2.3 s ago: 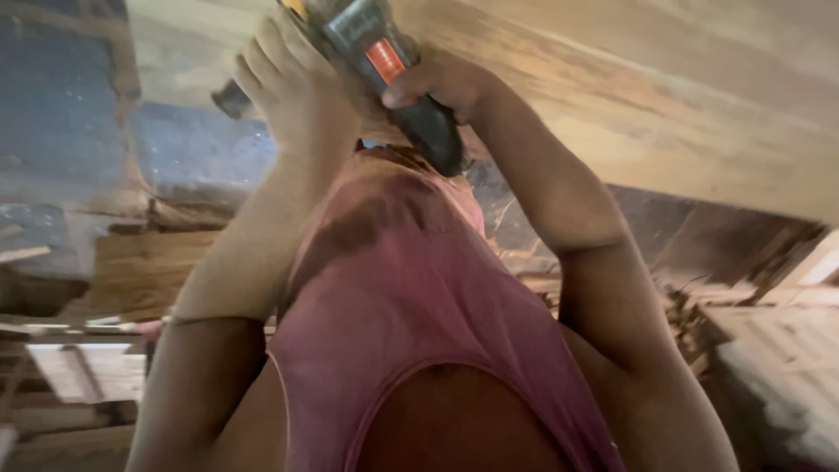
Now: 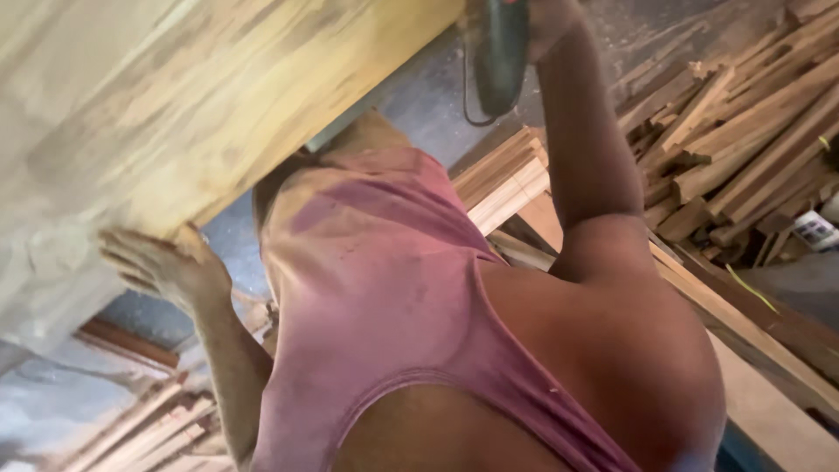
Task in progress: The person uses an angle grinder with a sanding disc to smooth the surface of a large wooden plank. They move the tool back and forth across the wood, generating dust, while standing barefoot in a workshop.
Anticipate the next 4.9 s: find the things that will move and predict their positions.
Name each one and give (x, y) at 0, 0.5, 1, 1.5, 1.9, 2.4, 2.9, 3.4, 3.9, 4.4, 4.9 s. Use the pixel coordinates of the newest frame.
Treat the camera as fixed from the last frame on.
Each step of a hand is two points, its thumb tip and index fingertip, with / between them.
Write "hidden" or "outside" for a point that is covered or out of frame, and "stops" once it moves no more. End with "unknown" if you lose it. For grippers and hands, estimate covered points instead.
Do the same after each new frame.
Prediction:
dark green angle grinder with yellow sanding disc: (501, 10) (340, 59) (429, 17) (417, 32) (429, 39) (469, 14) outside (265, 127) (182, 232) (236, 149) (252, 132)
left hand: (185, 221)/(115, 229) (225, 228)/(173, 226) (216, 240)/(181, 235) (194, 193)/(165, 195) (170, 223)/(141, 213) (159, 239)/(138, 233) (159, 233)/(160, 230) (210, 224)/(189, 219) (150, 297)/(140, 295) (209, 227)/(182, 223) (207, 208)/(180, 203)
right hand: outside (358, 96)/(336, 69) (441, 57)/(414, 46) (431, 69)/(406, 59) (442, 75)/(414, 59) (479, 55)/(451, 47) outside (293, 148)/(274, 134) (175, 258)/(191, 242) (262, 175)/(239, 158) (285, 157)/(263, 143)

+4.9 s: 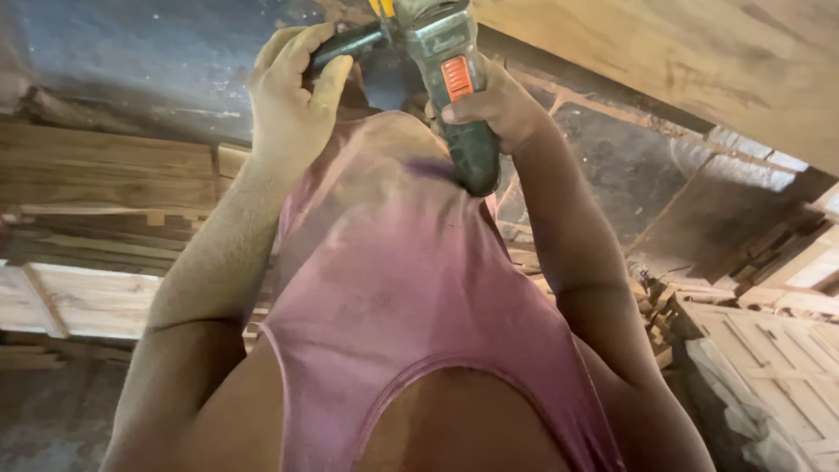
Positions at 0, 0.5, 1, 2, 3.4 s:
dark green angle grinder with yellow sanding disc: (455, 75) (478, 90) (492, 93) (614, 128) (476, 58)
left hand: (338, 58)/(326, 27) (370, 61)/(360, 32) (389, 63)/(380, 30) (542, 75)/(543, 42) (400, 38)/(386, 10)
right hand: (449, 115)/(434, 81) (469, 127)/(450, 87) (482, 128)/(468, 93) (595, 157)/(577, 123) (479, 94)/(460, 59)

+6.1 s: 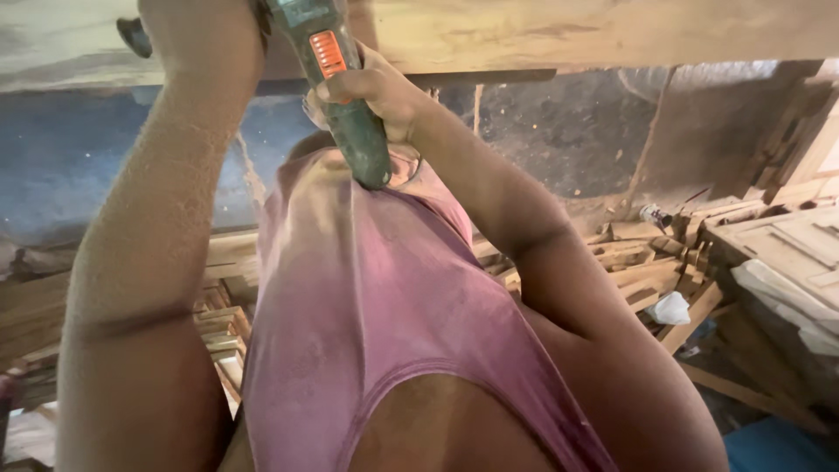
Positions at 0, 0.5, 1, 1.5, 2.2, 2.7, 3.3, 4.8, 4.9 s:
dark green angle grinder with yellow sanding disc: (326, 52) (287, 64) (471, 89) (524, 87) (609, 84) (576, 102) (341, 97) (422, 103) (402, 94)
right hand: (324, 93)/(316, 61) (304, 97)/(298, 93) (470, 125)/(445, 101) (514, 116)/(495, 99) (609, 105)/(582, 97) (568, 110)/(554, 93) (362, 132)/(340, 90) (411, 135)/(397, 106) (393, 126)/(381, 93)

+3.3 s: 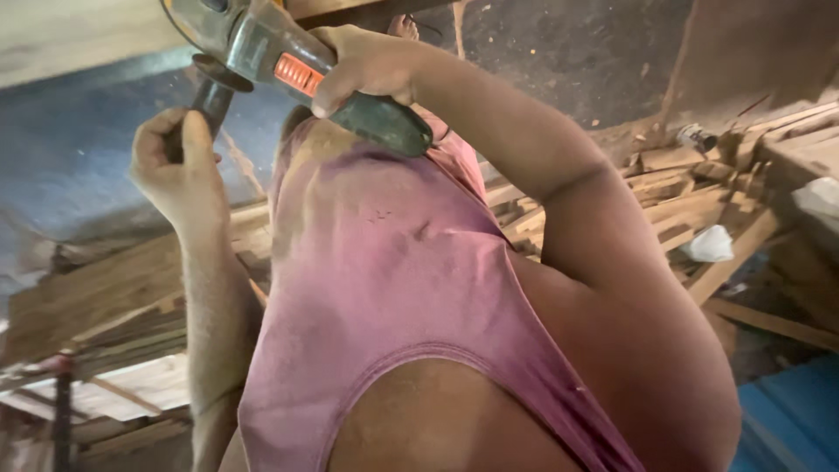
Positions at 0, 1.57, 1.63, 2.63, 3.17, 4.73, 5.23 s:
dark green angle grinder with yellow sanding disc: (296, 75) (382, 64) (359, 58) (208, 73) (296, 48) outside (302, 4)
right hand: (320, 109)/(295, 67) (375, 102)/(358, 72) (355, 95)/(338, 62) (208, 111)/(190, 70) (299, 90)/(273, 53) (304, 13)/(296, 1) (291, 37)/(290, 7)

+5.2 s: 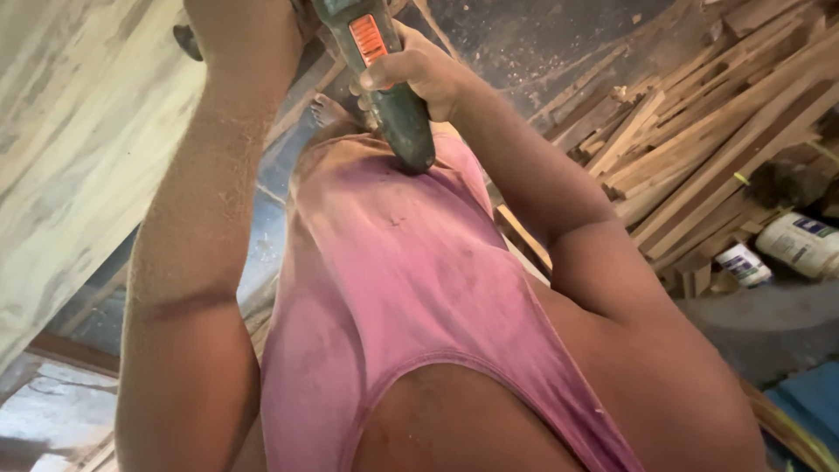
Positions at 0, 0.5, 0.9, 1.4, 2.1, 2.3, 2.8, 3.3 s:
dark green angle grinder with yellow sanding disc: (366, 38) (351, 37) (339, 53) (293, 96) (203, 106) (244, 98) (285, 105) (309, 92)
right hand: (367, 78)/(353, 44) (356, 79)/(343, 45) (346, 95)/(328, 62) (302, 138)/(282, 110) (225, 145)/(226, 134) (257, 141)/(240, 114) (300, 148)/(274, 116) (325, 132)/(297, 107)

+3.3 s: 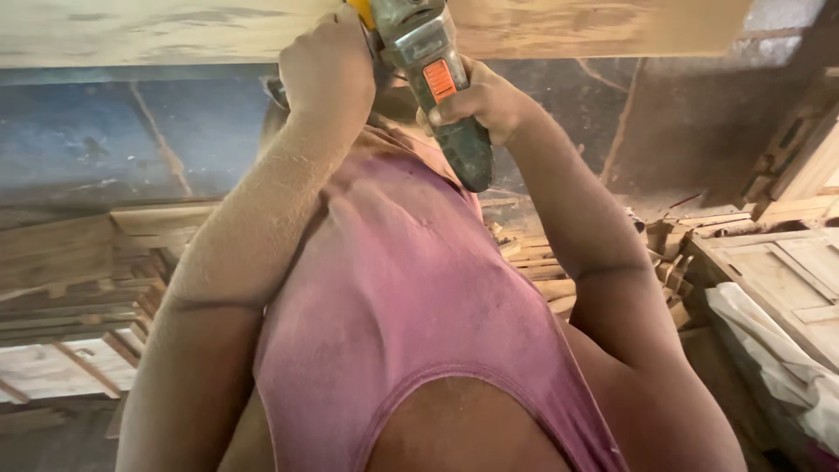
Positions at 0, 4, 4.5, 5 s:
dark green angle grinder with yellow sanding disc: (439, 80) outside outside outside
right hand: (440, 116)/(424, 83) outside outside outside

